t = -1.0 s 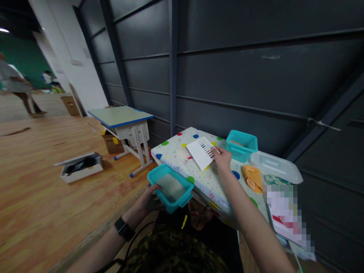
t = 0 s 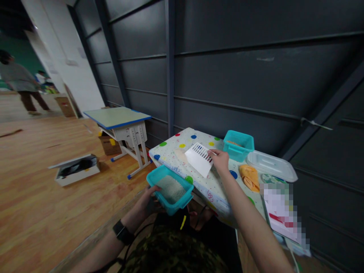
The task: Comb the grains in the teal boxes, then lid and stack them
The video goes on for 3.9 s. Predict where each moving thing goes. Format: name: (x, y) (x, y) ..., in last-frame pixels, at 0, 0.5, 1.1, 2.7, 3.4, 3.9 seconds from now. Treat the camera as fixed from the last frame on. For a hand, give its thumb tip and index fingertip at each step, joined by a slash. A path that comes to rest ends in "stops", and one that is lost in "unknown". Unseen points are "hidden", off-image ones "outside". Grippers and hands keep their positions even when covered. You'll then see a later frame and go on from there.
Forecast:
white slotted comb scraper: (200, 159) (196, 163) (191, 163) (185, 159) (202, 149) (191, 145)
left hand: (161, 188)/(160, 186) (162, 188)/(160, 186) (162, 188)/(160, 185) (157, 185)/(155, 184) (156, 184)/(154, 182) (155, 183)/(153, 181)
right hand: (210, 150)/(209, 151) (206, 154)/(205, 155) (201, 154)/(201, 156) (193, 151)/(193, 152) (211, 142)/(211, 143) (198, 138)/(198, 138)

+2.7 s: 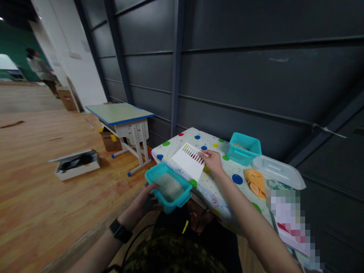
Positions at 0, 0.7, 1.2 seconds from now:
white slotted comb scraper: (189, 161) (206, 150) (195, 146)
right hand: (198, 153)/(198, 154) (216, 144)/(216, 145) (203, 139)/(202, 139)

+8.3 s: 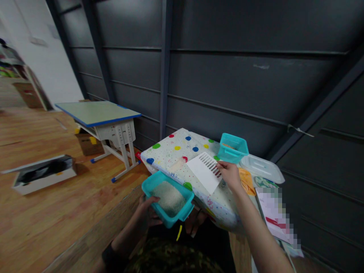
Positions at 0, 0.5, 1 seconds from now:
white slotted comb scraper: (205, 171) (192, 180) (200, 156)
right hand: (216, 164)/(213, 163) (204, 169)/(200, 170) (210, 150)/(207, 149)

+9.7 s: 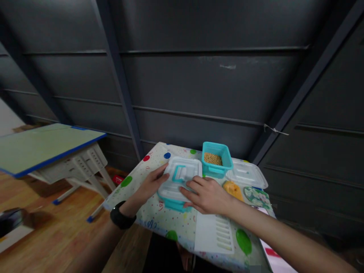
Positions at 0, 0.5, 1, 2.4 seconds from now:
right hand: (183, 207)/(181, 191) (184, 158)/(187, 157) (184, 162)/(185, 158) (185, 159)/(184, 156)

